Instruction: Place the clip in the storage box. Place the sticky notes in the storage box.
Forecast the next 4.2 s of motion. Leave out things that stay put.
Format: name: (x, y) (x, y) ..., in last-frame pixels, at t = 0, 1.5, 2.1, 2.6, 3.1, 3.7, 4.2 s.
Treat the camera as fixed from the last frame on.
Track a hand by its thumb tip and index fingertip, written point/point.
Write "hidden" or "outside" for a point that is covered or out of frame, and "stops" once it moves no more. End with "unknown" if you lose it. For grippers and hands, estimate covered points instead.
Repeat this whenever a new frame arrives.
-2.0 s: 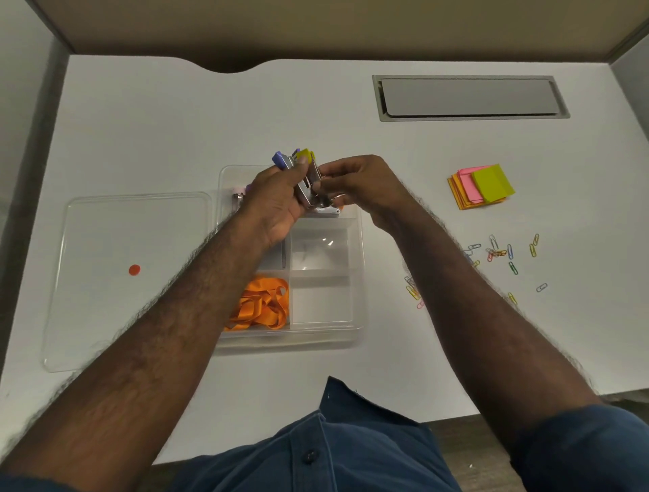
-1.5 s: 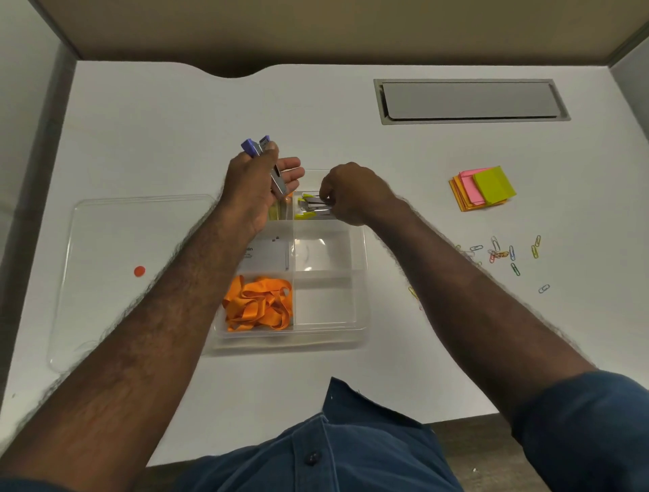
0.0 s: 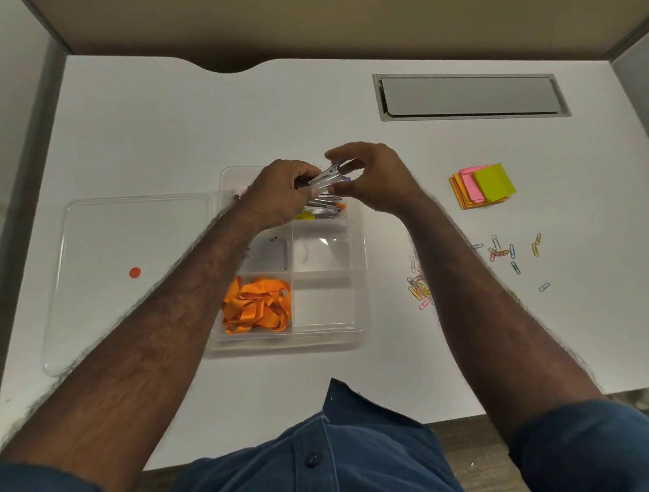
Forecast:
blue-tipped metal clip: (327, 178) (321, 201) stops
pink and yellow sticky notes: (489, 183) (497, 181) (500, 182) (533, 192) (520, 211) (470, 219) (464, 219)
stack of orange sticky notes: (460, 191) (460, 191) (460, 191) (460, 191) (460, 191) (473, 184) (494, 184)
left hand: (316, 191)/(320, 175) (467, 213)/(466, 206) (478, 213)/(471, 211) (490, 196)/(464, 192) (490, 204)/(475, 195) (438, 212)/(422, 207) (431, 212)/(417, 207)
right hand: (331, 192)/(330, 157) (496, 186)/(515, 180) (492, 187)/(511, 178) (521, 191)/(525, 184) (506, 205)/(499, 189) (479, 189)/(502, 177) (515, 187)/(522, 174)

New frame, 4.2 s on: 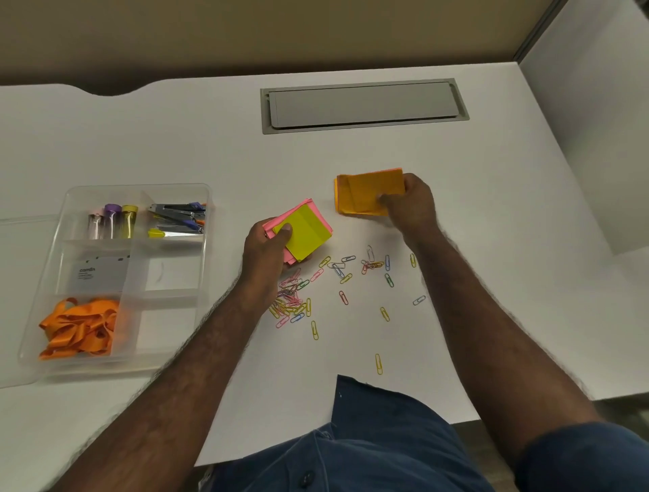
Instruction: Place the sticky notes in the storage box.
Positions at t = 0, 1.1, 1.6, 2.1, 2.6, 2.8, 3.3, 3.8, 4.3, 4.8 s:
pink and yellow sticky notes: (301, 231) (305, 267) (296, 273) (279, 279) (264, 277) (258, 276) (242, 274) (224, 279) hidden hidden
stack of orange sticky notes: (369, 193) (307, 234) (295, 239) (277, 243) (250, 259) (239, 252) (234, 252) (213, 256) (193, 272) (187, 288)
green sticky note: hidden (364, 188) (367, 194) (365, 206) (274, 249) (255, 258) (229, 260) (208, 266) (201, 266) (195, 313)
orange sticky note: hidden (308, 216) (308, 216) (308, 216) (308, 216) (308, 216) (322, 206) (316, 213) (209, 252) (164, 294)
left hand: (286, 225)/(279, 220) (304, 225)/(284, 220) (290, 231)/(270, 226) (267, 238)/(249, 230) (240, 230)/(243, 236) (245, 243)/(237, 232) (210, 247)/(205, 236) (190, 250)/(185, 239) (179, 249)/(181, 240) (161, 253)/(177, 252)
right hand: (381, 195)/(394, 181) (360, 197)/(372, 169) (356, 211)/(389, 189) (360, 211)/(370, 198) (279, 244)/(281, 223) (258, 238)/(268, 220) (310, 219)/(348, 205) (304, 230)/(340, 207) (221, 236)/(223, 213) (162, 298)/(165, 237)

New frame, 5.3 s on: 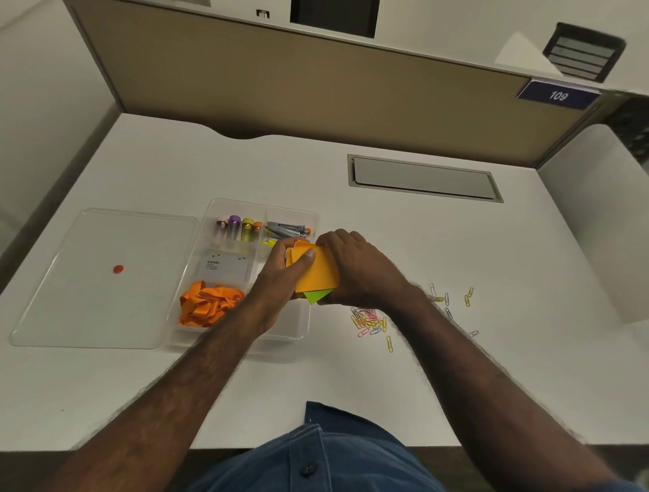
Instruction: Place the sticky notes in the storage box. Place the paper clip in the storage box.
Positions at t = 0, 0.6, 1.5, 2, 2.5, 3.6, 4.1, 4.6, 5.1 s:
stack of orange sticky notes: (310, 269) (291, 271) (281, 275) (281, 267) (292, 262) (282, 272) stops
green sticky note: (316, 295) (303, 289) hidden hidden hidden hidden hidden hidden hidden
orange sticky note: (314, 269) (282, 264) (270, 269) (274, 262) (288, 257) (282, 271) stops
bunch of colored paper clips: (369, 321) (369, 321) (369, 321) (369, 321) (369, 321) (369, 321) (369, 321) (380, 317) (408, 316)
left hand: (309, 250)/(298, 240) (285, 248)/(282, 236) (280, 252)/(276, 231) (280, 252)/(274, 232) (280, 246)/(273, 229) (266, 256)/(268, 241) (344, 298)/(346, 270) (380, 357)/(362, 303) (411, 347)/(392, 306)
right hand: (314, 307)/(316, 242) (293, 298)/(295, 236) (277, 302)/(282, 240) (272, 291)/(290, 236) (304, 253)/(316, 245) (298, 250)/(311, 235) (358, 303)/(376, 288) (416, 374)/(474, 348) (394, 340)/(416, 307)

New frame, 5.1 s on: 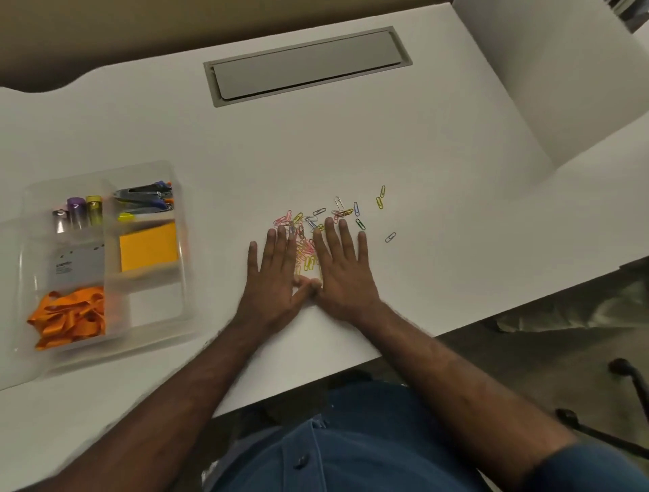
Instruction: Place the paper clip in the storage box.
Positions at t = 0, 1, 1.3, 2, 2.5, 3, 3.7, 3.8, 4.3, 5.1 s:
bunch of colored paper clips: (307, 246) (296, 250) (298, 266) (262, 261) (246, 267) (252, 269) (258, 277) (257, 281) (257, 281) (243, 283)
left hand: (315, 279)/(292, 239) (289, 277)/(270, 250) (276, 328)/(244, 299) (157, 357)/(101, 387) (152, 353)/(98, 388) stops
right hand: (299, 276)/(320, 231) (292, 260)/(292, 222) (301, 308)/(321, 240) (246, 270)/(272, 211) (250, 267)/(235, 243) (282, 280)/(264, 260) (232, 254)/(219, 247) (204, 260)/(191, 250) (151, 287)/(127, 288) (240, 308)/(237, 243)

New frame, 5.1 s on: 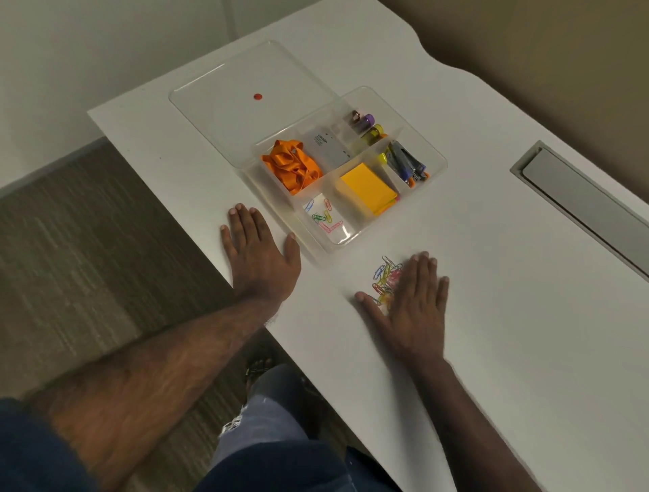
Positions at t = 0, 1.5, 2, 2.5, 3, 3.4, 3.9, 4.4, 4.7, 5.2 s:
bunch of colored paper clips: (388, 282) (379, 297) (379, 297) (379, 297) (380, 287) (381, 279) (384, 297) (386, 313) (397, 312) (397, 312)
right hand: (361, 290)/(413, 256) (350, 196)/(350, 183) (379, 210)/(371, 195) (382, 340)/(440, 302) (323, 286)/(334, 258) (383, 296)/(384, 285) (366, 323)/(374, 282) (405, 306)/(392, 304) (403, 276)/(403, 266) (349, 202)/(337, 192)

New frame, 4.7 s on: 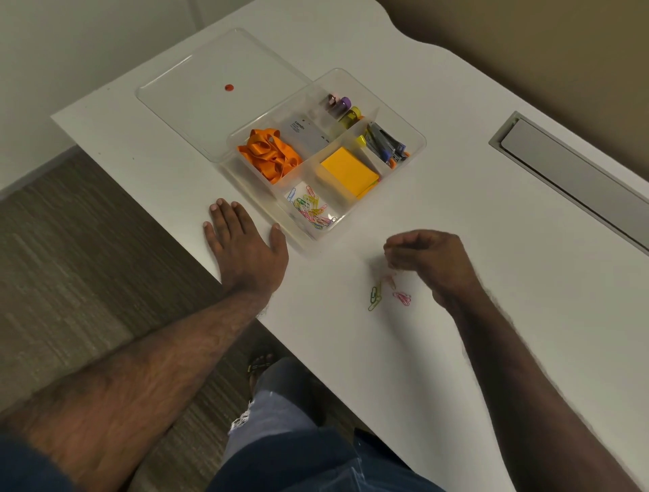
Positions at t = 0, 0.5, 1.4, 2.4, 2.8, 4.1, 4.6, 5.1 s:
bunch of colored paper clips: (389, 291) (389, 291) (389, 291) (389, 291) (389, 291) (371, 309) (358, 315) (354, 318)
right hand: (390, 255)/(390, 245) (330, 185)/(317, 177) (356, 301)/(370, 270) (392, 295)/(388, 284) (355, 196)/(357, 185) (367, 311)/(376, 320) (358, 317)/(369, 327) (358, 324)/(366, 331)

